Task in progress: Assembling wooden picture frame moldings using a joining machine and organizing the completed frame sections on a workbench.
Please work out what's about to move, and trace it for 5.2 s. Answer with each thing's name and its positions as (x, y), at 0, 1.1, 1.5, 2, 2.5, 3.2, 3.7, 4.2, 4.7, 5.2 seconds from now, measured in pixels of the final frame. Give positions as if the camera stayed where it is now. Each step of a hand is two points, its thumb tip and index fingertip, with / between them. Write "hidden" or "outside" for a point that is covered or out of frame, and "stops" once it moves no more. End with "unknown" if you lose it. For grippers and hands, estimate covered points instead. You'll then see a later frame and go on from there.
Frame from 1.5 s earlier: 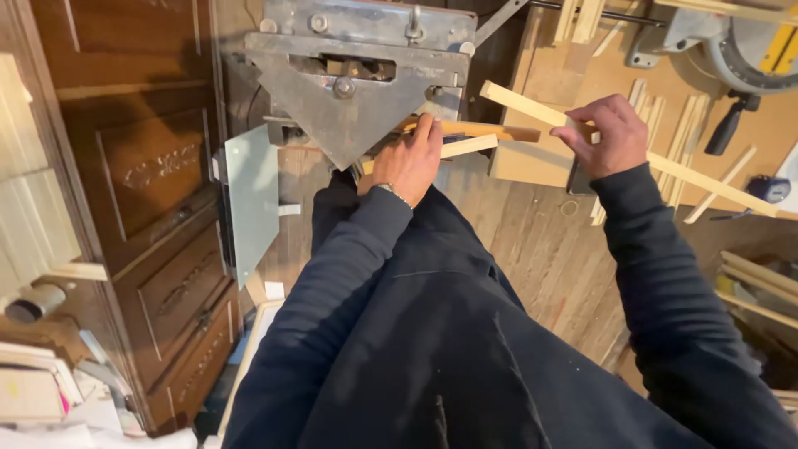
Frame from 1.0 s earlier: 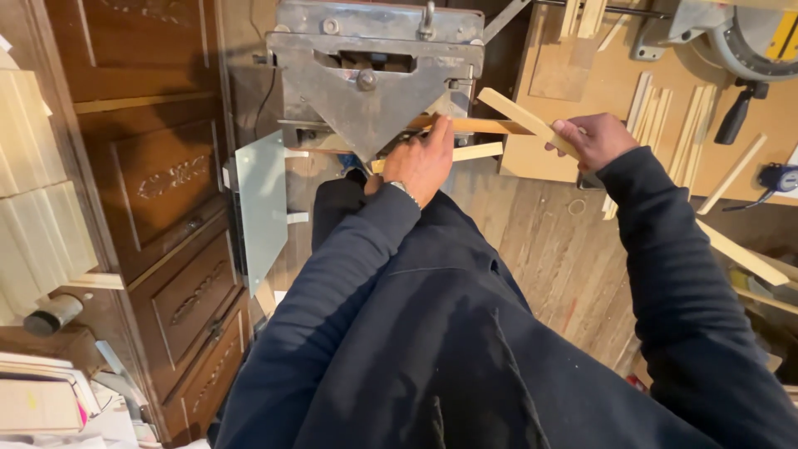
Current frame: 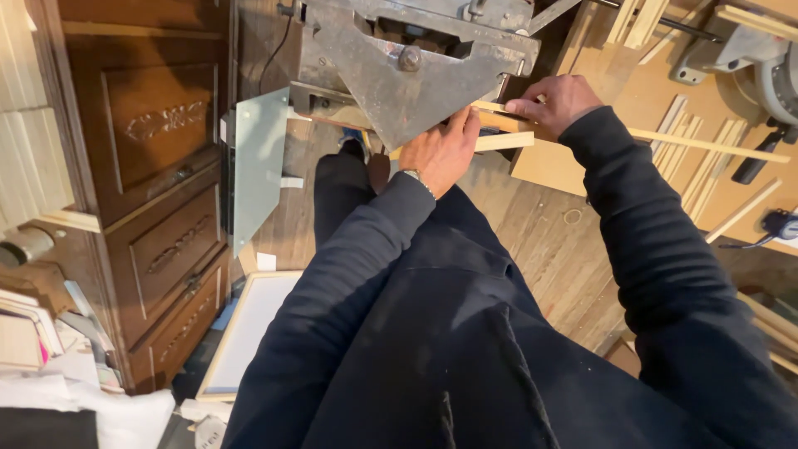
long pale wooden molding strip: (623, 131) (605, 141) (606, 141) (612, 134) (645, 144) (632, 128) (607, 136) stops
short orange-brown wooden molding piece: (491, 120) hidden hidden hidden (516, 129) (502, 122) hidden hidden hidden hidden
right hand: (508, 107)/(526, 105) (495, 112)/(508, 104) (497, 108)/(514, 106) (511, 104)/(518, 100) (589, 105)/(584, 116) (534, 106)/(544, 101) (500, 106)/(519, 104) (496, 109)/(514, 107) (497, 106)/(515, 107) (499, 113)/(511, 108)

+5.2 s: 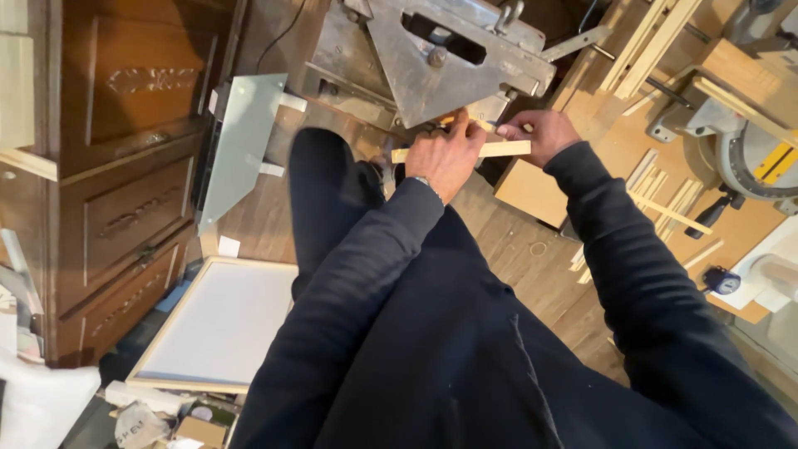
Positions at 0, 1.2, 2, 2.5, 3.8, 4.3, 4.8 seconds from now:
long pale wooden molding strip: (592, 176) (613, 181) (616, 211) (616, 213) (618, 216) (637, 224) (623, 265)
short orange-brown wooden molding piece: hidden (511, 147) (495, 140) hidden (494, 135) (496, 138) (505, 144)
right hand: (500, 134)/(510, 133) (568, 139)/(565, 150) (550, 177)/(550, 178) (552, 178)/(558, 176) (556, 179)/(559, 180) (569, 178)/(571, 182) (586, 210)/(582, 215)

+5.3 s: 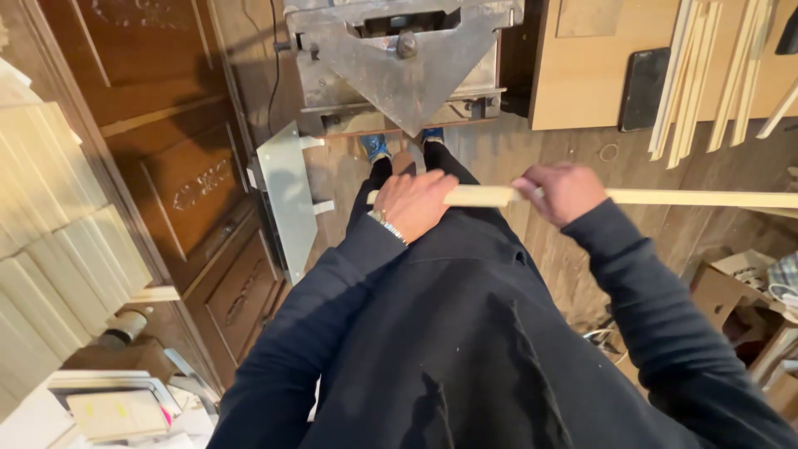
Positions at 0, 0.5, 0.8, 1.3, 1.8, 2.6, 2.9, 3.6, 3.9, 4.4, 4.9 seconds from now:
long pale wooden molding strip: (636, 197) (515, 184) (473, 101) (418, 100) (406, 101) (424, 99) stops
short pale wooden molding piece: (449, 196) (332, 181) (271, 117) (223, 96) (354, 186) (405, 153) (386, 157) (379, 130) (375, 130) (370, 163) (370, 159)
left hand: (447, 194)/(446, 189) (341, 190)/(325, 178) (278, 129)/(261, 123) (244, 118)/(230, 113) (351, 198)/(353, 206) (287, 118)/(288, 95) (288, 118)/(295, 100) (246, 126)/(224, 107) (247, 122)/(232, 110) (262, 104)/(260, 88) (350, 93)/(352, 89)
right hand: (516, 185)/(528, 186) (517, 193)/(523, 180) (486, 104)/(491, 93) (455, 95)/(452, 81) (363, 194)/(361, 168) (388, 147)/(388, 124) (367, 156)/(373, 118) (363, 129)/(376, 89) (360, 132)/(371, 92) (353, 159)/(358, 129) (355, 153)/(361, 124)

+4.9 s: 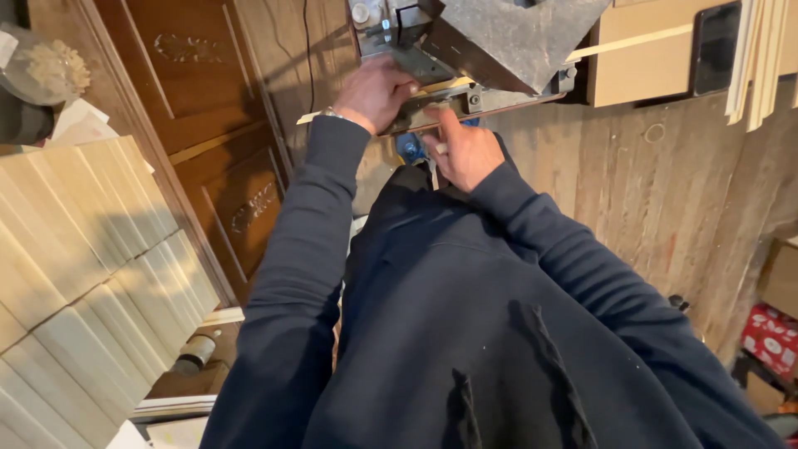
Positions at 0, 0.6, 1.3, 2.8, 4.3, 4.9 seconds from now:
long pale wooden molding strip: (493, 75) (494, 74) (494, 71) (500, 67) (513, 71) (518, 70)
short pale wooden molding piece: (440, 148) hidden hidden hidden (601, 90) hidden
left hand: (411, 87)/(410, 83) (407, 80)/(403, 84) (397, 100)/(407, 84) (403, 85)/(396, 80) (398, 100)/(405, 90) (396, 99)/(403, 90)
right hand: (425, 144)/(429, 114) (426, 108)/(421, 91) (421, 99)/(417, 89) (420, 94)/(419, 80) (606, 53)/(594, 48) (710, 31)/(695, 26)

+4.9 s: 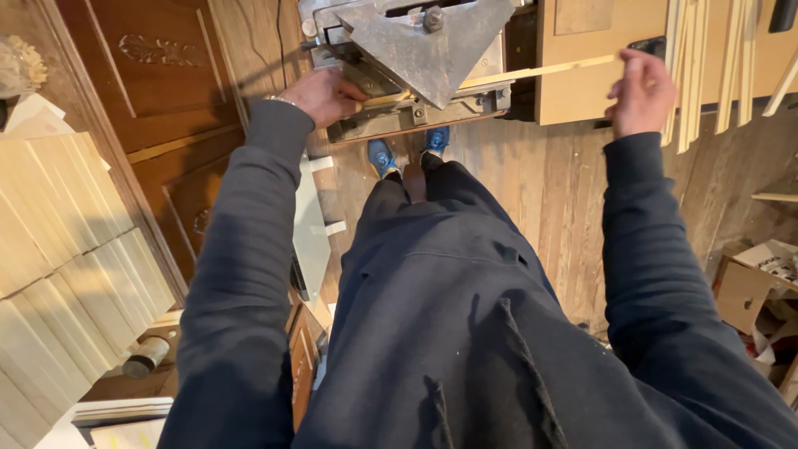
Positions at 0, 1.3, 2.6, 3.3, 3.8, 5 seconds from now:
long pale wooden molding strip: (464, 85) (439, 88) (433, 89) (438, 86) stops
short pale wooden molding piece: hidden (442, 106) hidden hidden hidden (440, 170)
left hand: (353, 107)/(361, 98) (368, 92)/(370, 86) (265, 138)/(252, 120) (278, 126)/(271, 113) (279, 122)/(271, 112) (330, 85)/(335, 77)
right hand: (635, 59)/(623, 54) (430, 106)/(420, 94) (394, 118)/(381, 94) (396, 120)/(384, 98) (397, 122)/(383, 100) (429, 171)/(426, 167)

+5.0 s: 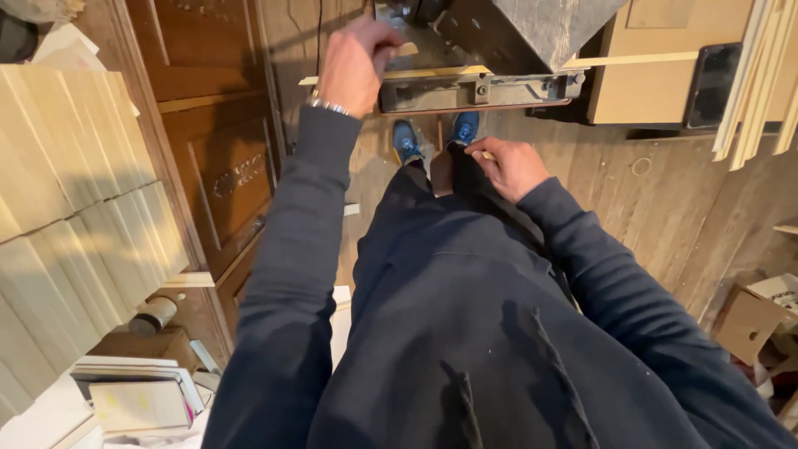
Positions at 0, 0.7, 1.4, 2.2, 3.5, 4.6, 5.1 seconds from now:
short pale wooden molding piece: (486, 156) (488, 160) (489, 159) (468, 149) hidden hidden hidden
left hand: (387, 49)/(394, 40) (407, 53)/(400, 56) (404, 74)/(406, 64) (406, 75)/(407, 65) (323, 91)/(313, 75) (409, 65)/(412, 61) (404, 71)/(408, 65)
right hand: (475, 156)/(471, 152) (479, 161)/(475, 157) (479, 161)/(475, 157) (456, 147)/(454, 143) (429, 86)/(423, 72) (440, 117)/(425, 86) (590, 93)/(575, 105)

